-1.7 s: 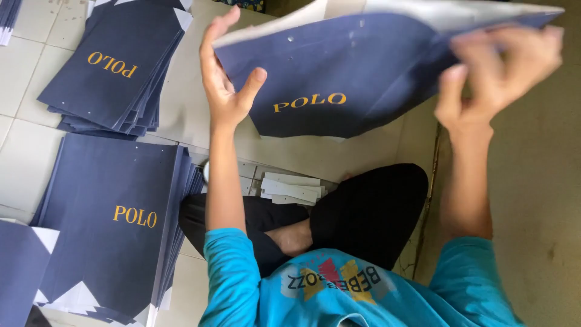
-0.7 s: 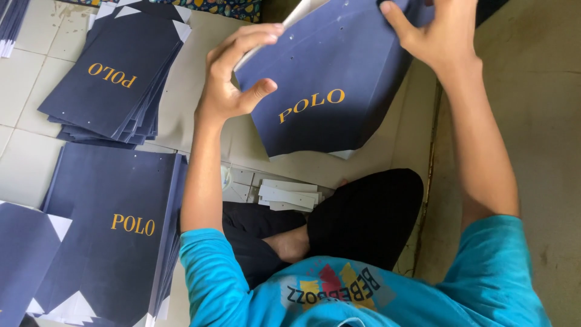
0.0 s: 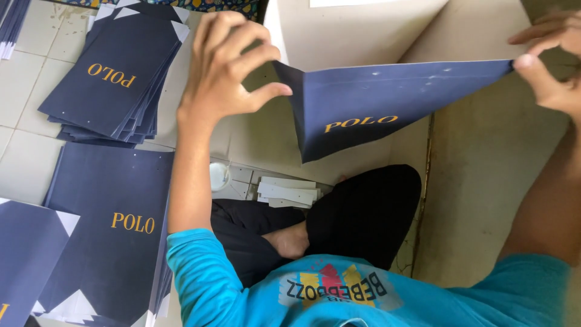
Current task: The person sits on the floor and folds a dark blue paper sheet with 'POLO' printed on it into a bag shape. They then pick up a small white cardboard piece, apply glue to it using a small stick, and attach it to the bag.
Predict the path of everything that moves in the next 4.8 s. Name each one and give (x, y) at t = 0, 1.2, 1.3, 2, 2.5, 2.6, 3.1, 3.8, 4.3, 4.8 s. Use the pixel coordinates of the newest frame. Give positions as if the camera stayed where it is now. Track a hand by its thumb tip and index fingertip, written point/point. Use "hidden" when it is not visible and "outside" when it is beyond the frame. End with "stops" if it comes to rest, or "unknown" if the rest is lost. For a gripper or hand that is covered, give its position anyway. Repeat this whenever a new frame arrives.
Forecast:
dark blue POLO paper bag: (386, 68) (398, 82) (399, 82) (396, 82) (404, 84) (405, 84) (405, 86) (397, 87) (400, 88) (385, 83)
left hand: (295, 94)/(270, 57) (331, 99)/(334, 95) (335, 112)/(336, 93) (343, 131)/(323, 121) (346, 132)/(327, 122) (345, 134)/(328, 115) (323, 131)/(306, 96) (348, 127)/(317, 128) (329, 110)/(339, 116) (351, 139)/(334, 134)
right hand: (515, 53)/(526, 57) (378, 141)/(398, 89) (380, 138)/(399, 88) (374, 128)/(385, 105) (360, 131)/(369, 105) (362, 130)/(371, 103) (381, 141)/(378, 117) (361, 165)/(365, 117) (348, 145)/(363, 112) (359, 143)/(367, 137)

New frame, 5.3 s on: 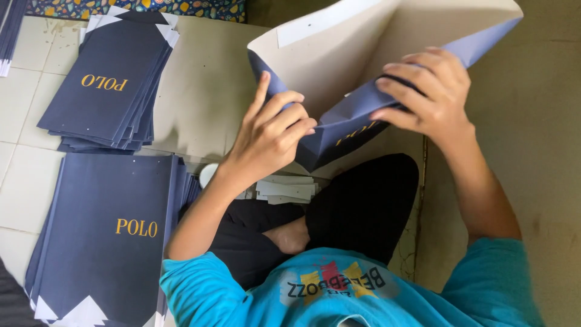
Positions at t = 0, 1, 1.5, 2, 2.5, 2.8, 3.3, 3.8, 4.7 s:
dark blue POLO paper bag: (363, 73) (364, 73) (367, 65) (370, 76) (363, 71) (352, 71) (323, 70) (306, 68) (317, 68)
left hand: (308, 118)/(310, 125) (343, 135)/(324, 134) (355, 143)/(329, 134) (311, 107)/(323, 89) (335, 77)/(327, 84) (338, 85)/(331, 89) (347, 98)/(354, 91) (329, 97)/(349, 89) (354, 133)/(350, 122)
right hand: (369, 119)/(382, 83) (368, 119)/(370, 118) (352, 131)/(360, 135) (430, 86)/(418, 101) (394, 132)/(404, 87) (363, 116)/(375, 86) (372, 134)/(373, 98) (375, 126)/(374, 93) (356, 131)/(373, 124)

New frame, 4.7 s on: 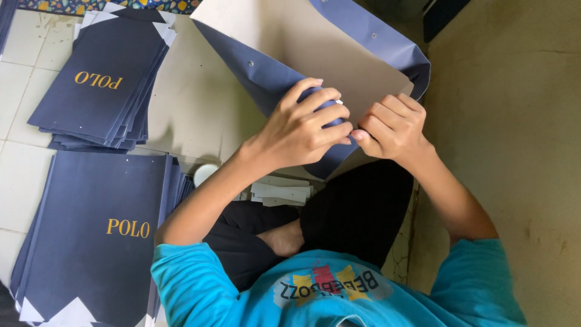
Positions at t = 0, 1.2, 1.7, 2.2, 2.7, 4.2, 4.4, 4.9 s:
dark blue POLO paper bag: (318, 73) (304, 83) (314, 89) (328, 87) (326, 53) (342, 67) (350, 59) (358, 61)
left hand: (353, 139)/(349, 128) (339, 122)/(313, 109) (345, 147)/(319, 157) (365, 166)/(326, 169) (364, 107)/(330, 120) (359, 95)/(327, 110) (367, 101)/(352, 102) (356, 97)/(351, 93)
right hand: (355, 137)/(371, 130) (361, 121)/(376, 98) (355, 147)/(374, 145) (410, 53)/(423, 48) (406, 31)/(416, 37) (396, 79)/(390, 77) (370, 92)/(374, 96) (388, 77)/(399, 89)

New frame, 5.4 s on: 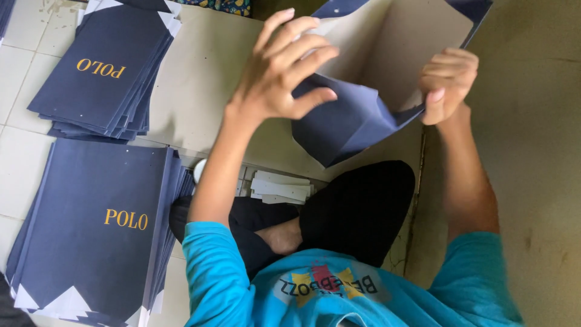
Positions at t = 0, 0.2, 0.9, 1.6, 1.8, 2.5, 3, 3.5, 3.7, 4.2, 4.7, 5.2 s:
dark blue POLO paper bag: (381, 73) (379, 68) (411, 73) (434, 81) (428, 77) (385, 66) (388, 66) (384, 72) (384, 74) (381, 73) (360, 72) (333, 71)
left hand: (338, 97)/(334, 55) (327, 61)/(318, 60) (341, 105)/(349, 64) (368, 95)/(379, 56) (368, 87)/(364, 67) (370, 111)/(350, 95) (375, 119)/(366, 113) (371, 126)/(360, 122) (363, 123)/(349, 122) (356, 114)/(348, 116) (335, 111)/(327, 95) (307, 105)/(324, 109)
right hand: (437, 91)/(430, 97) (454, 55)/(455, 76) (374, 110)/(407, 90) (422, 127)/(443, 109) (436, 120)/(462, 109) (389, 114)/(397, 91) (380, 120)/(382, 119) (379, 126)/(381, 130) (390, 122)/(389, 127) (387, 111)/(384, 118) (388, 98)/(386, 107) (345, 117)/(347, 107)

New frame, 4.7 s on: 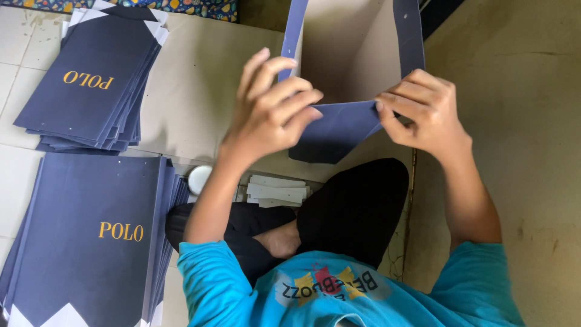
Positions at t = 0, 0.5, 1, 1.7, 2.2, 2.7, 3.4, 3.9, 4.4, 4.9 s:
dark blue POLO paper bag: (350, 73) (324, 73) (305, 71) (298, 72) (300, 71) (293, 80) (279, 86) (302, 79) (296, 87) (312, 86)
left hand: (327, 113)/(318, 97) (299, 107)/(316, 111) (303, 117)/(302, 112) (275, 112)/(275, 121) (275, 107)/(276, 118) (279, 114)/(272, 106) (231, 81)/(239, 93) (326, 123)/(308, 125) (307, 157)/(290, 149) (239, 117)/(241, 114)
right hand: (379, 97)/(378, 106) (338, 117)/(339, 108) (318, 118)/(319, 109) (294, 122)/(299, 118) (289, 111)/(292, 109) (294, 105)/(296, 101) (366, 76)/(372, 85) (371, 101)/(390, 108) (366, 116)/(375, 106) (342, 136)/(362, 132)

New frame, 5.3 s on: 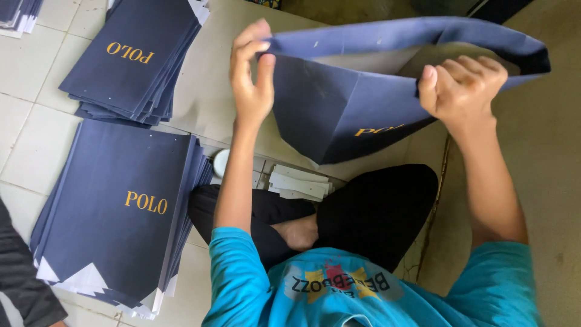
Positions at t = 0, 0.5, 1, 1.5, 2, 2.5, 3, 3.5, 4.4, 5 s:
dark blue POLO paper bag: (381, 86) (372, 74) (371, 75) (348, 81) (343, 81) (340, 71) (394, 82) (389, 81) (399, 75) (418, 76)
left hand: (271, 58)/(273, 50) (325, 102)/(303, 92) (303, 87)/(287, 63) (242, 82)/(240, 73) (253, 54)/(230, 33) (372, 127)/(350, 108) (339, 117)/(320, 103) (331, 97)/(323, 96) (336, 121)/(328, 119) (344, 137)/(345, 126)
right hand: (433, 67)/(445, 96) (452, 80)/(465, 102) (457, 84)/(463, 111) (444, 85)/(459, 71) (416, 107)/(456, 43) (392, 107)/(447, 95) (429, 115)/(440, 112) (415, 118)/(428, 116) (395, 87)/(410, 98) (412, 79)/(410, 88)

